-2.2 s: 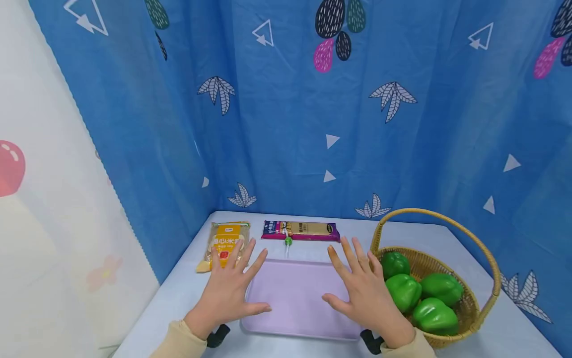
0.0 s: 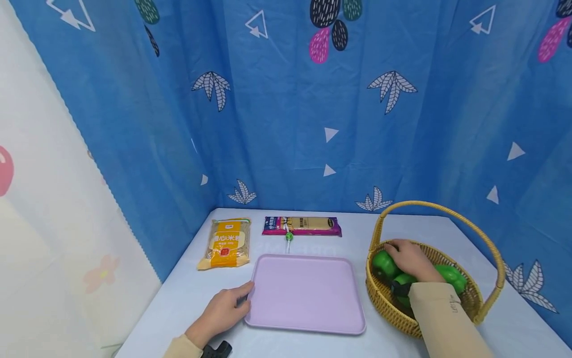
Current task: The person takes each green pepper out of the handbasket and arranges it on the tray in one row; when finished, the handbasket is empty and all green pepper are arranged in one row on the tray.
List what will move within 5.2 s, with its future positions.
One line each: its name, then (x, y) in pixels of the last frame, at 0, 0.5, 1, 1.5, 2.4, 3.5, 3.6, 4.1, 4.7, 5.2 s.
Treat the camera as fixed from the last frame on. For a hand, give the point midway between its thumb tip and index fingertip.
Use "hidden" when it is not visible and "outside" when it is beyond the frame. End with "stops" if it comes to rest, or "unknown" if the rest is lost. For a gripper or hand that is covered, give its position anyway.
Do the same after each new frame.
dark green bell pepper: (385, 265) (383, 268) (383, 267) (387, 262) (388, 264) (390, 260) (391, 255) (393, 246) (308, 251) (269, 256)
right hand: (388, 247) (382, 255) (381, 258) (394, 248) (390, 258) (390, 257) (392, 253) (395, 244) (306, 251) (265, 258)

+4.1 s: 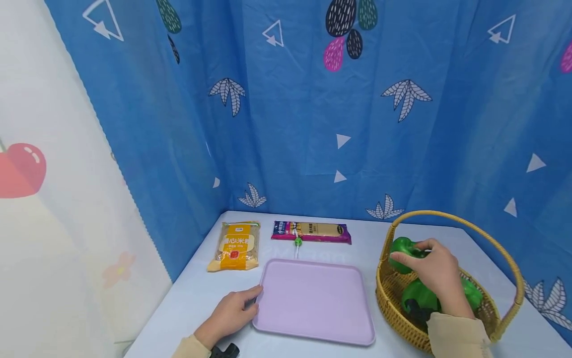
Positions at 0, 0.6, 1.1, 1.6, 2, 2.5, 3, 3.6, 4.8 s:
dark green bell pepper: (405, 255) (318, 256) (278, 260) stops
green bell pepper: (417, 298) (417, 298) (417, 298) (417, 298) (417, 298) (417, 298) (417, 298) (415, 301) (406, 289)
right hand: (407, 253) (316, 256) (274, 262) (272, 264) (272, 262) (352, 235) (394, 273) (394, 284) (403, 266)

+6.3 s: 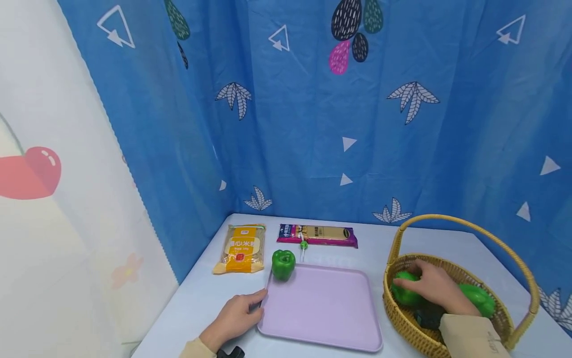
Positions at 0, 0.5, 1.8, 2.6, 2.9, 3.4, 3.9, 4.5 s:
green bell pepper: (408, 288) (406, 283) (407, 283) (406, 281) (408, 278) (396, 268) (322, 265) (306, 268)
right hand: (403, 278) (408, 270) (405, 275) (410, 273) (414, 270) (401, 258) (327, 258) (309, 262)

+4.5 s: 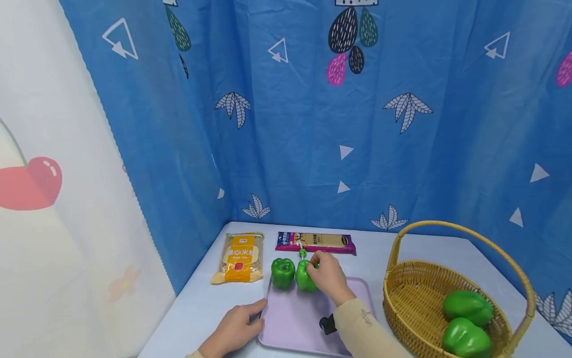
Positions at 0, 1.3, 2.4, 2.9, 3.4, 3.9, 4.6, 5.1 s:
green bell pepper: (467, 307) (467, 307) (481, 311) (422, 287) (421, 290) (414, 284) (413, 283) (412, 277)
right hand: (309, 269) (425, 270) (444, 300) (413, 277) (407, 284) (406, 273) (412, 273) (415, 266)

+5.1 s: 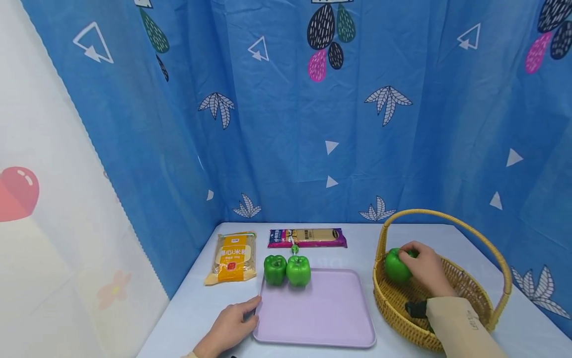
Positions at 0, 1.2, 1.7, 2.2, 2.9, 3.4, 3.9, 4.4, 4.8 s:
green bell pepper: (399, 265) (339, 267) (323, 274) stops
right hand: (402, 254) (341, 254) (323, 264) (322, 264) (324, 264) (323, 266) (328, 261) (401, 250) (425, 283)

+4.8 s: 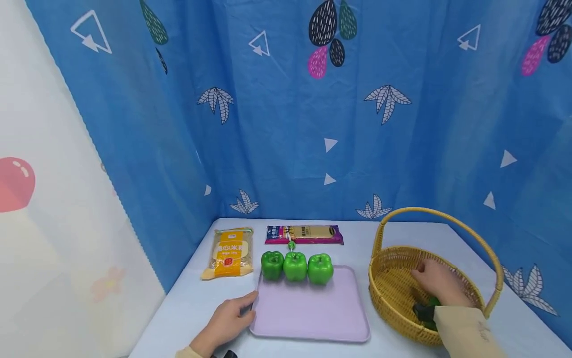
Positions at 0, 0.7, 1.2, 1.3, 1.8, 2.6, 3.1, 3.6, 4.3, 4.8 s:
green bell pepper: (433, 310) (426, 312) (416, 296) (417, 298) (414, 297) (392, 288) (391, 285) (390, 281) (389, 283) (398, 273)
right hand: (420, 281) (423, 291) (421, 269) (417, 270) (414, 276) (406, 271) (402, 267) (402, 269) (393, 268) (399, 266)

